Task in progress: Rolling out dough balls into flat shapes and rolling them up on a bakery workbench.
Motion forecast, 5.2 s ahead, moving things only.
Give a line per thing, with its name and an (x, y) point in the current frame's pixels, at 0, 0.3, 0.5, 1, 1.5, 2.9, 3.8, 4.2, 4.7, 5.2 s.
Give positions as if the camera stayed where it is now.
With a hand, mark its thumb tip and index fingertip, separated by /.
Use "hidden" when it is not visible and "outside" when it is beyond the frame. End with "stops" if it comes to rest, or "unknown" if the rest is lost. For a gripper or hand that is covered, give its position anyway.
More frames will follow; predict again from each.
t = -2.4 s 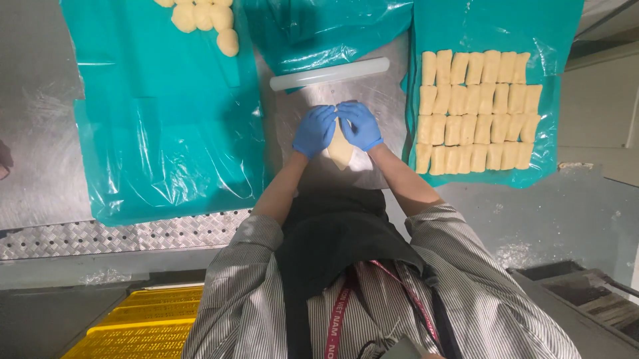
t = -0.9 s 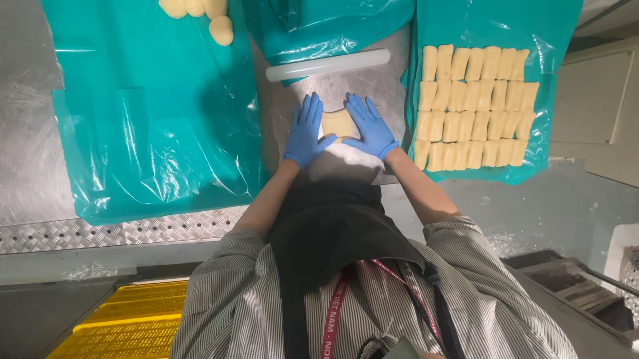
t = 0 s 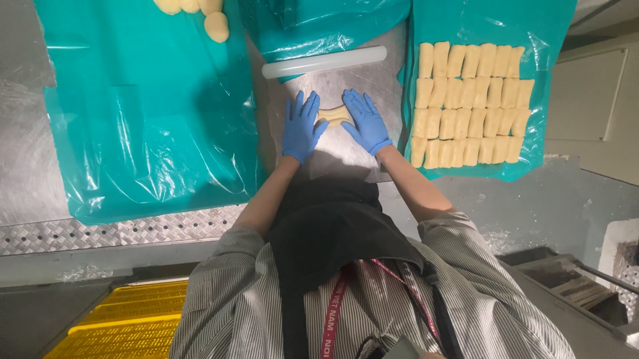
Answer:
flattened pale yellow dough piece: (333, 116) (334, 121) (333, 121) (333, 118) (331, 125) (374, 116) (494, 71) (510, 62) (526, 53) (526, 53)
left hand: (329, 124)/(318, 98) (332, 133)/(326, 110) (332, 134)/(327, 114) (331, 129)/(324, 106) (332, 134)/(326, 120) (339, 110)/(344, 107) (306, 120)/(305, 117) (321, 125)/(320, 123) (150, 13)/(133, 6) outside
right hand: (341, 124)/(344, 94) (340, 128)/(337, 109) (338, 130)/(335, 112) (344, 121)/(338, 106) (336, 127)/(336, 117) (377, 119)/(376, 107) (490, 72)/(502, 61) (498, 65)/(520, 47) (332, 124)/(333, 105) (335, 124)/(333, 110)

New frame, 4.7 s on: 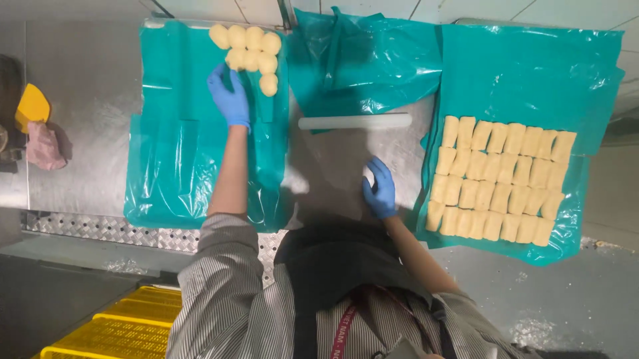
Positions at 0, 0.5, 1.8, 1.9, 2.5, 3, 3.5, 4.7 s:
pale yellow dough ball: (236, 60) (236, 60) (320, 122) (360, 165) (362, 173) (360, 172) (360, 175) (361, 179)
white plastic rolling pin: (355, 122) (355, 122) (355, 122) (355, 122) (355, 122) (355, 122) (355, 122) (367, 158)
left hand: (234, 72)/(223, 65) (229, 47)/(201, 28) (322, 136)/(321, 133) (352, 181)/(361, 174) (355, 179)/(357, 165) (344, 170)/(352, 160) (351, 176)/(355, 160) (336, 166)/(344, 149)
right hand: (366, 179)/(369, 163) (369, 179)/(369, 166) (372, 177)/(374, 165) (375, 175)/(376, 162) (367, 181)/(369, 164) (374, 181)/(375, 160) (366, 179)/(368, 161) (383, 170)/(381, 154)

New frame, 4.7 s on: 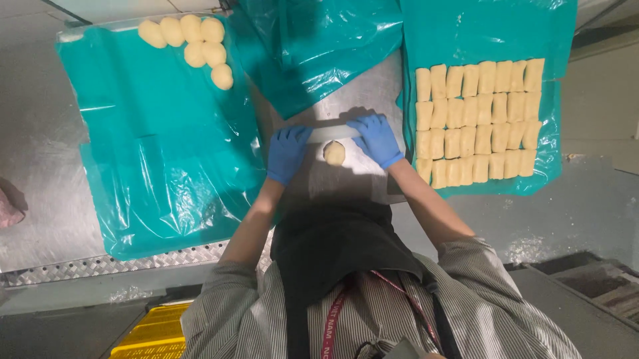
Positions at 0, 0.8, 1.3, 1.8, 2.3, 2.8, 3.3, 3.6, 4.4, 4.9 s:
pale yellow dough ball: (334, 154) (339, 156) (342, 148) (337, 145) (336, 138) (338, 142) (337, 149) (339, 145) (342, 158) (342, 163)
white plastic rolling pin: (330, 133) (336, 142) (336, 122) (336, 129) (334, 132) (338, 160) (339, 164) (342, 141) (343, 161) (340, 116)
left hand: (306, 147)/(310, 127) (317, 134)/(299, 108) (315, 98)/(299, 69) (316, 145)/(316, 127) (313, 114)/(309, 91) (319, 164)/(306, 140) (308, 175)/(316, 160) (324, 118)/(314, 91) (324, 174)/(317, 152) (325, 116)/(325, 99)
right hand: (354, 139)/(349, 123) (351, 126)/(354, 104) (349, 132)/(335, 113) (348, 139)/(344, 120) (354, 105)/(350, 83) (350, 160)/(358, 134) (356, 169)/(357, 156) (359, 121)/(358, 104) (357, 167)/(369, 140) (354, 110)/(350, 103)

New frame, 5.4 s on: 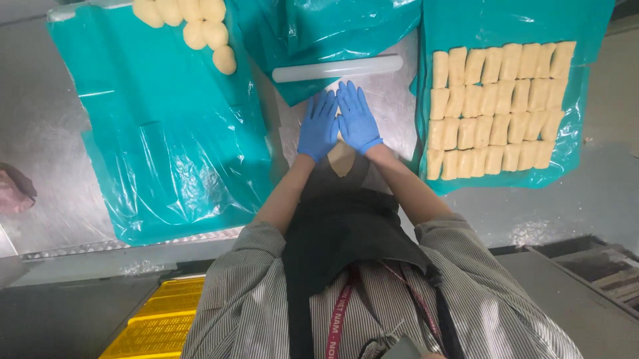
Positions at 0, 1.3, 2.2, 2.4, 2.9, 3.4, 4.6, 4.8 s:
left hand: (338, 119)/(333, 95) (339, 113)/(341, 101) (337, 100)/(333, 86) (337, 107)/(337, 94) (328, 100)/(330, 89) (324, 109)/(328, 103) (334, 115)/(335, 108) (332, 129)/(338, 110)
right hand: (338, 117)/(338, 89) (344, 112)/(341, 98) (344, 101)/(343, 87) (344, 107)/(341, 96) (346, 109)/(340, 98) (357, 106)/(345, 88) (343, 104)/(343, 94) (349, 129)/(344, 108)

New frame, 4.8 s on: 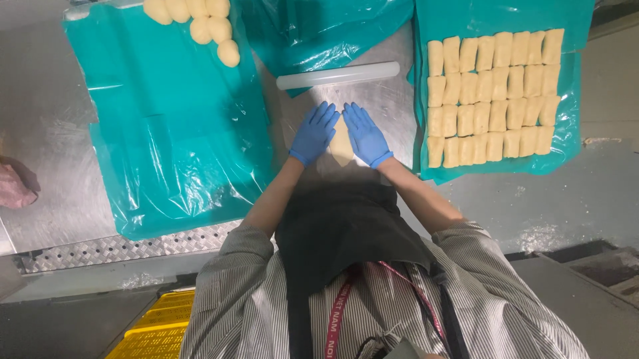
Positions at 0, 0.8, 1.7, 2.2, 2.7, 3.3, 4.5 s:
white plastic rolling pin: (338, 76) (338, 76) (338, 76) (338, 76) (342, 73) (342, 107) (335, 76)
left hand: (334, 132)/(339, 113) (326, 108)/(321, 94) (323, 112)/(322, 106) (338, 139)/(334, 117) (317, 91)/(317, 68) (321, 105)/(307, 77) (338, 131)/(340, 114)
right hand: (350, 131)/(345, 111) (344, 106)/(348, 93) (351, 115)/(351, 108) (344, 144)/(354, 116) (365, 86)/(363, 60) (357, 95)/(372, 66) (346, 127)/(344, 107)

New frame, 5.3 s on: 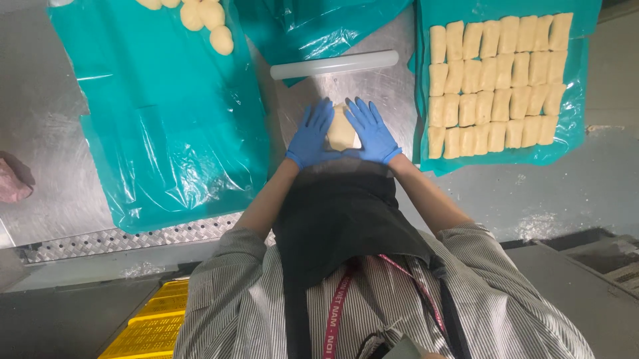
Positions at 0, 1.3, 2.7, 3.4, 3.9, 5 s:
pale yellow dough ball: (340, 129) (342, 119) (340, 117) (342, 130) (331, 135) (325, 122)
left hand: (342, 151)/(328, 105) (333, 127)/(333, 108) (334, 120)/(332, 110) (335, 132)/(336, 129) (323, 137)/(330, 136) (321, 130)/(319, 121)
right hand: (344, 150)/(347, 107) (347, 132)/(344, 108) (346, 118)/(345, 105) (339, 130)/(341, 127) (336, 148)/(334, 141) (332, 126)/(333, 105)

